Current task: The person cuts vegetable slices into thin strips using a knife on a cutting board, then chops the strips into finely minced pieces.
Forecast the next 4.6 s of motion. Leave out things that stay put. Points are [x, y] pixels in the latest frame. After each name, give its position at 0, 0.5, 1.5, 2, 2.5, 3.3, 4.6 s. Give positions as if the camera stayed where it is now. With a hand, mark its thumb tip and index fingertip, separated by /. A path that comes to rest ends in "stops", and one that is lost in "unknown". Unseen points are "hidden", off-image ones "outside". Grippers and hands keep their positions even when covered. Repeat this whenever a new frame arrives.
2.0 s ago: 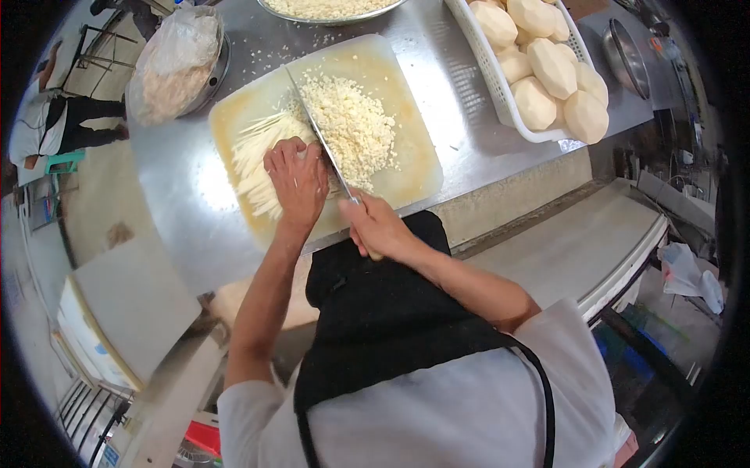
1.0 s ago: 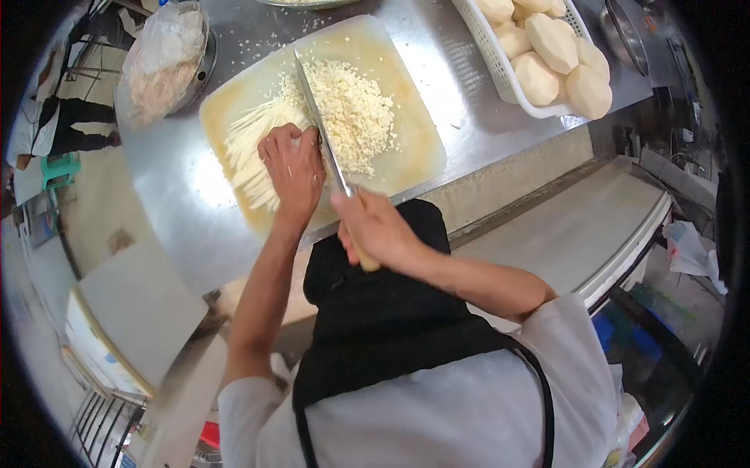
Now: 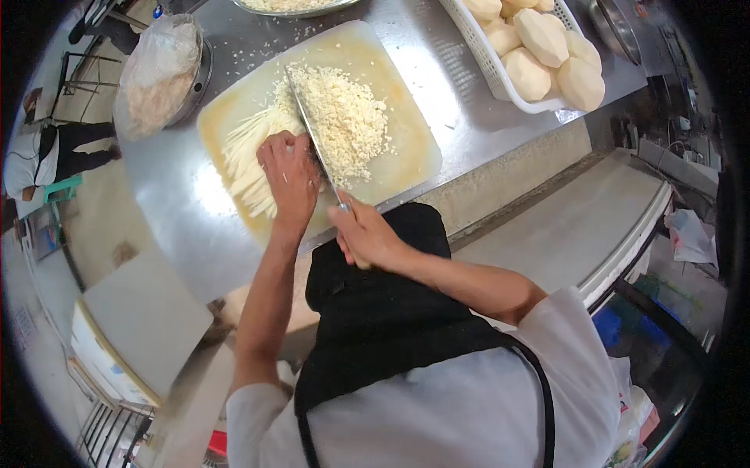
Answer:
kitchen cleaver with wooden handle: [320, 159] [331, 133] [294, 120] [303, 120] [308, 126] [306, 119] [302, 120]
bunch of pale vegetable strips: [261, 154] [284, 166] stops
left hand: [306, 151]/[309, 138] [268, 119]/[271, 111] [277, 129]/[277, 120] [286, 131]/[285, 122] [292, 133]/[290, 125] [257, 117]/[260, 115] [269, 126]/[268, 124]
right hand: [332, 207]/[329, 216] [348, 156]/[365, 187] [326, 151]/[346, 165] [335, 150]/[348, 162] [329, 157]/[342, 178] [326, 151]/[343, 175] [338, 147]/[357, 163]

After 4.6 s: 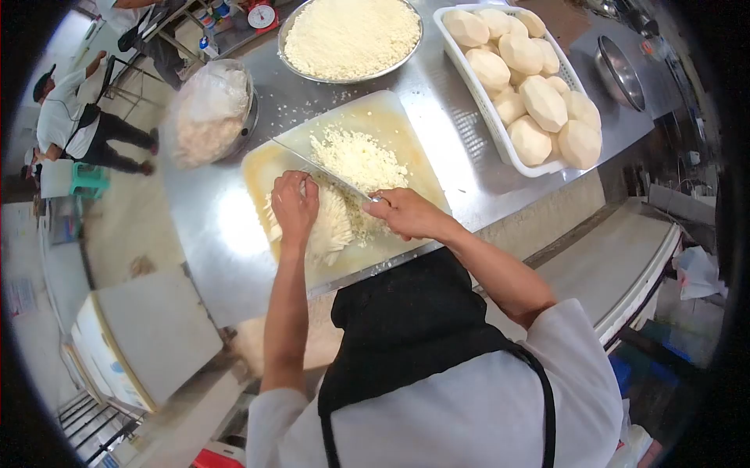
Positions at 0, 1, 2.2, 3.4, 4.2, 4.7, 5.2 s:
kitchen cleaver with wooden handle: [336, 179] [333, 188] [332, 193] [332, 188] [320, 186] stops
left hand: [307, 179]/[307, 177] [320, 194]/[319, 184] [321, 195]/[319, 187] [295, 179]/[298, 177] [303, 187]/[303, 183] stops
right hand: [365, 205]/[379, 219] [356, 221]/[363, 236] [353, 226]/[360, 239] [350, 214]/[367, 230] [345, 212]/[368, 226] [348, 215]/[370, 232] [351, 217]/[372, 233]

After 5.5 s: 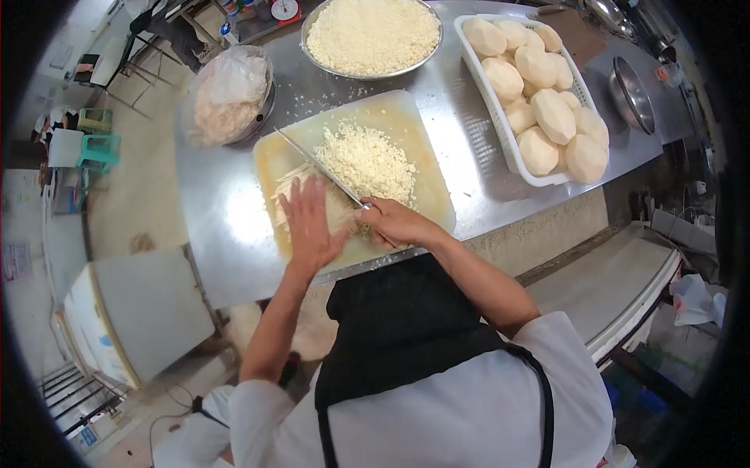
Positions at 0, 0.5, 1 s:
kitchen cleaver with wooden handle: [335, 180] [348, 180] [365, 195]
left hand: [346, 217]/[323, 182] [350, 215]/[319, 178] [336, 194]/[325, 174]
right hand: [356, 211]/[363, 226] [370, 211]/[372, 217] [386, 236]/[388, 227]

